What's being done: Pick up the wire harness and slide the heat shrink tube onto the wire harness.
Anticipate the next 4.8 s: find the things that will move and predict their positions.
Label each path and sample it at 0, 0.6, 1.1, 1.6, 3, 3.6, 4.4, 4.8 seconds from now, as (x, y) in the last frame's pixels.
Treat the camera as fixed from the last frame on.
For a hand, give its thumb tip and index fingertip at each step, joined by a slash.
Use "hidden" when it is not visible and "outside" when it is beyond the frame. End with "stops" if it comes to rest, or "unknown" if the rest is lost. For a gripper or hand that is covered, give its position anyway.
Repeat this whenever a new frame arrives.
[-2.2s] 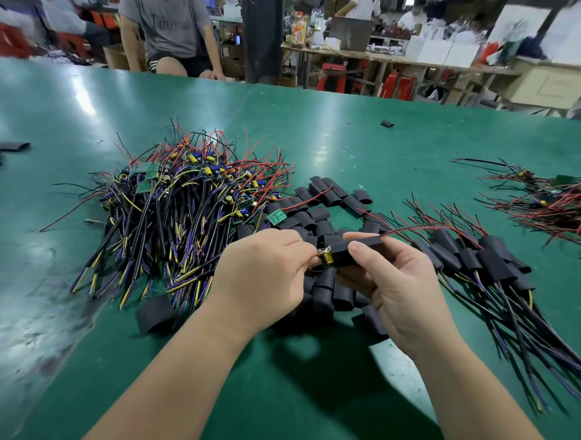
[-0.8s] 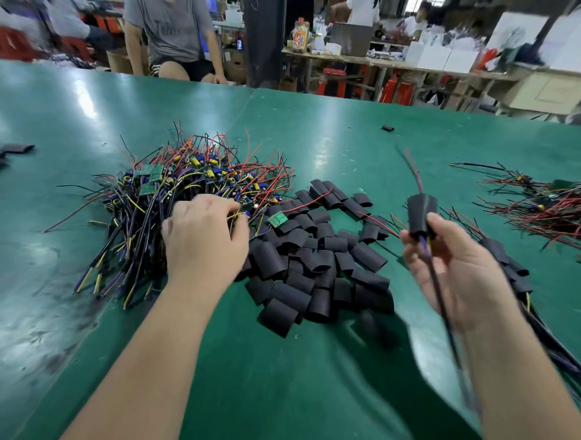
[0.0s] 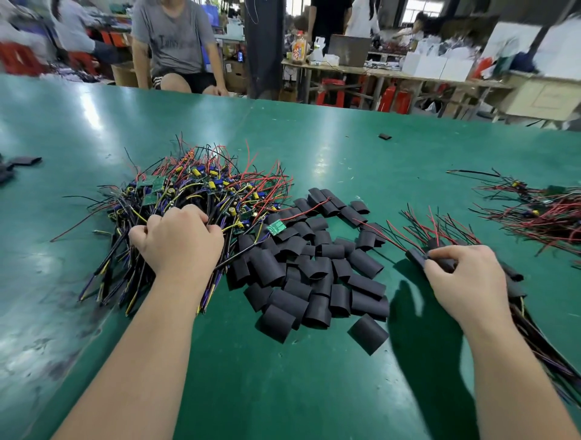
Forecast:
wire harness with circuit board: hidden hidden (174, 165) (157, 136) (352, 260) (326, 265) (278, 218) (289, 227)
black heat shrink tube: hidden hidden hidden hidden hidden hidden (362, 259) (366, 246)
left hand: (204, 222)/(203, 219) (193, 200)/(185, 185) (194, 190)/(173, 176) (148, 122)/(145, 126) (320, 269)/(335, 254) (316, 278)/(320, 286) (271, 228)/(275, 238) (279, 236)/(281, 248)
right hand: (429, 261)/(426, 254) (407, 261)/(401, 252) (401, 261)/(395, 251) (399, 261)/(392, 254) (354, 248)/(354, 257) (336, 276)/(333, 271) (359, 264)/(374, 264) (360, 260)/(365, 250)

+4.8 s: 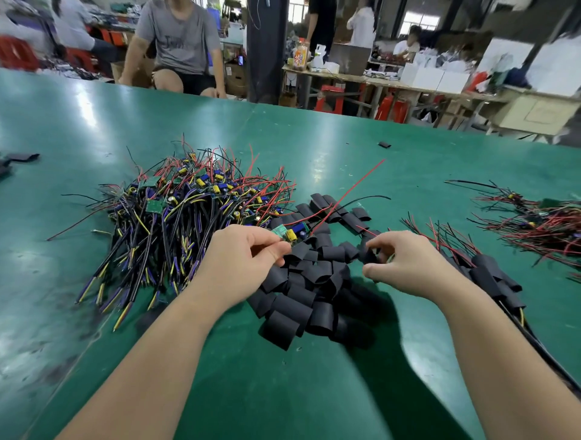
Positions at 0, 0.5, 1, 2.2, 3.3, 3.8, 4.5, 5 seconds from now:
wire harness with circuit board: (295, 232) (303, 235) (310, 245) (303, 247) (331, 262) (336, 268) (441, 257) (447, 276)
black heat shrink tube: (369, 253) (431, 229) (432, 229) (427, 228) (361, 256) (340, 267) (437, 244) (445, 268)
left hand: (284, 242)/(287, 254) (290, 246)/(296, 253) (295, 254)/(295, 247) (292, 256)/(289, 253) (319, 274)/(325, 283) (320, 278)/(314, 283) (253, 232)/(259, 230) (219, 231)/(204, 229)
right hand: (363, 268)/(368, 257) (436, 224)/(418, 223) (440, 222)/(423, 226) (432, 227)/(416, 218) (357, 266)/(361, 247) (338, 281)/(338, 254) (441, 246)/(445, 240) (468, 263)/(458, 253)

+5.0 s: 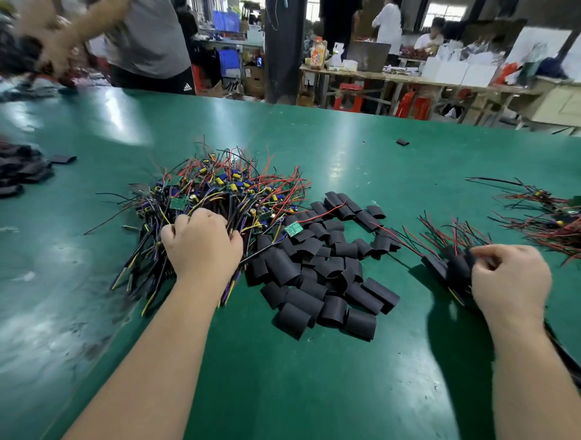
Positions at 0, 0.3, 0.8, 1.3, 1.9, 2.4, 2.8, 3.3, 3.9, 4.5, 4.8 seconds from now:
wire harness with circuit board: hidden hidden (196, 166) (261, 131) (350, 238) (364, 258) (346, 263) (343, 268) (315, 240) (309, 237) (311, 236)
left hand: (235, 227)/(222, 225) (217, 203)/(203, 191) (213, 194)/(194, 192) (231, 156)/(225, 157) (338, 242)/(332, 250) (346, 265)/(338, 270) (329, 270)/(333, 273) (325, 274)/(320, 294) (298, 244)/(292, 254) (292, 241)/(289, 251) (291, 240)/(293, 244)
right hand: (485, 261)/(475, 250) (468, 255)/(456, 246) (456, 258)/(445, 250) (447, 256)/(438, 250) (376, 250)/(373, 221) (363, 247)/(366, 254) (351, 266)/(341, 250) (344, 278)/(337, 257) (373, 228)/(387, 240) (373, 240)/(368, 235) (359, 253)/(351, 237)

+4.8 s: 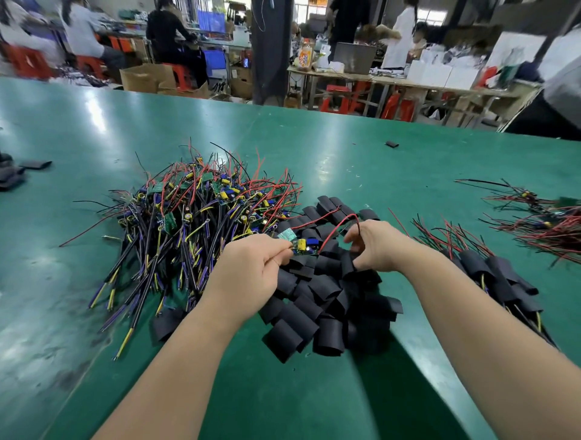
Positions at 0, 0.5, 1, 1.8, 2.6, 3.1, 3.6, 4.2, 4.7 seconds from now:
wire harness with circuit board: (307, 245) (308, 228) (333, 248) (335, 260) (334, 250) (343, 255) (349, 269) (449, 269) (451, 270)
black heat shrink tube: (352, 261) (403, 227) (426, 235) (442, 235) (378, 251) (373, 258) (355, 269) (447, 261) (452, 262)
left hand: (286, 250)/(288, 253) (275, 232)/(284, 221) (301, 242)/(308, 236) (293, 252)/(312, 247) (311, 251)/(315, 241) (322, 258)/(332, 252) (336, 273)/(330, 277) (238, 233)/(234, 217) (216, 230)/(214, 231)
right hand: (355, 259)/(345, 242) (397, 228)/(401, 223) (432, 229)/(401, 226) (444, 226)/(413, 229) (370, 262)/(365, 238) (354, 284)/(359, 244) (344, 283)/(338, 244) (447, 263)/(453, 244) (461, 261)/(458, 245)

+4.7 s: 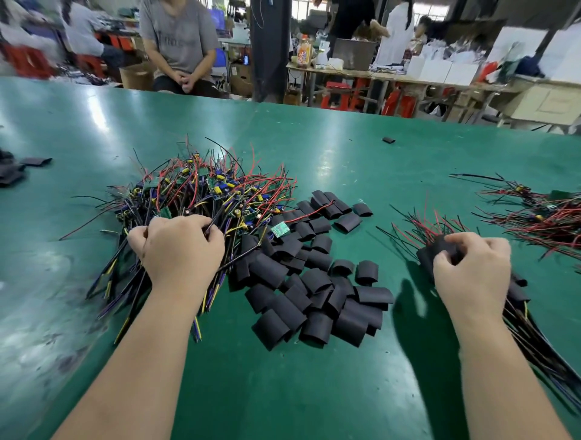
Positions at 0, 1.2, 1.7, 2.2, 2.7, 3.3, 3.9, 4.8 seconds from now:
black heat shrink tube: (438, 253) (453, 263) (453, 263) (453, 263) hidden hidden hidden hidden
wire harness with circuit board: hidden (333, 252) (345, 252) (324, 264) (297, 234) (283, 227) (292, 232) (308, 242)
black heat shrink tube: hidden hidden hidden hidden hidden (339, 261) (418, 229) (369, 230)
left hand: (209, 224)/(207, 224) (341, 260)/(331, 234) (329, 261)/(328, 260) (317, 266)/(316, 276) (285, 242)/(289, 251) (269, 234)/(276, 242) (277, 240)/(282, 244) (293, 249)/(302, 257)
right hand: (449, 252)/(446, 237) (340, 260)/(334, 242) (351, 246)/(349, 242) (329, 268)/(326, 251) (347, 227)/(339, 220) (334, 270)/(332, 244) (427, 221)/(406, 224) (371, 239)/(371, 213)

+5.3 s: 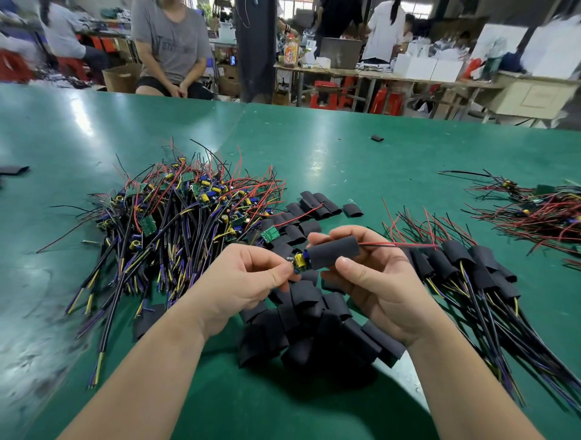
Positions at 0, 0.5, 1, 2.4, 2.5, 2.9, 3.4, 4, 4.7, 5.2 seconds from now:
wire harness with circuit board: (302, 260) (316, 264) (408, 247) (440, 267) (440, 267) (440, 267) (440, 267) (440, 267) hidden hidden
black heat shrink tube: (332, 252) (320, 262) (405, 230) (438, 255) (438, 255) (438, 255) (438, 255) (438, 255) hidden hidden
wire harness with circuit board: hidden hidden hidden (332, 246) (329, 247) (310, 252) (286, 217) (307, 244) (303, 256) (294, 252)
black heat shrink tube: (334, 282) (334, 282) (334, 282) (334, 282) (334, 282) (334, 282) (335, 283) (348, 277) (426, 214) (428, 212)
left hand: (292, 265)/(301, 281) (304, 278)/(302, 293) (236, 236)/(234, 227) (268, 266)/(278, 268) (284, 267)/(294, 271) (290, 251)/(301, 265) (263, 224)/(275, 231) (282, 245)/(289, 249) (277, 251)/(289, 254) (270, 247)/(280, 252)
right hand: (335, 262)/(331, 238) (319, 275)/(316, 248) (406, 232)/(406, 218) (344, 248)/(341, 238) (339, 253)/(338, 242) (348, 261)/(338, 245) (324, 284)/(328, 265) (333, 287)/(334, 273) (453, 201)/(417, 203) (456, 202)/(420, 196)

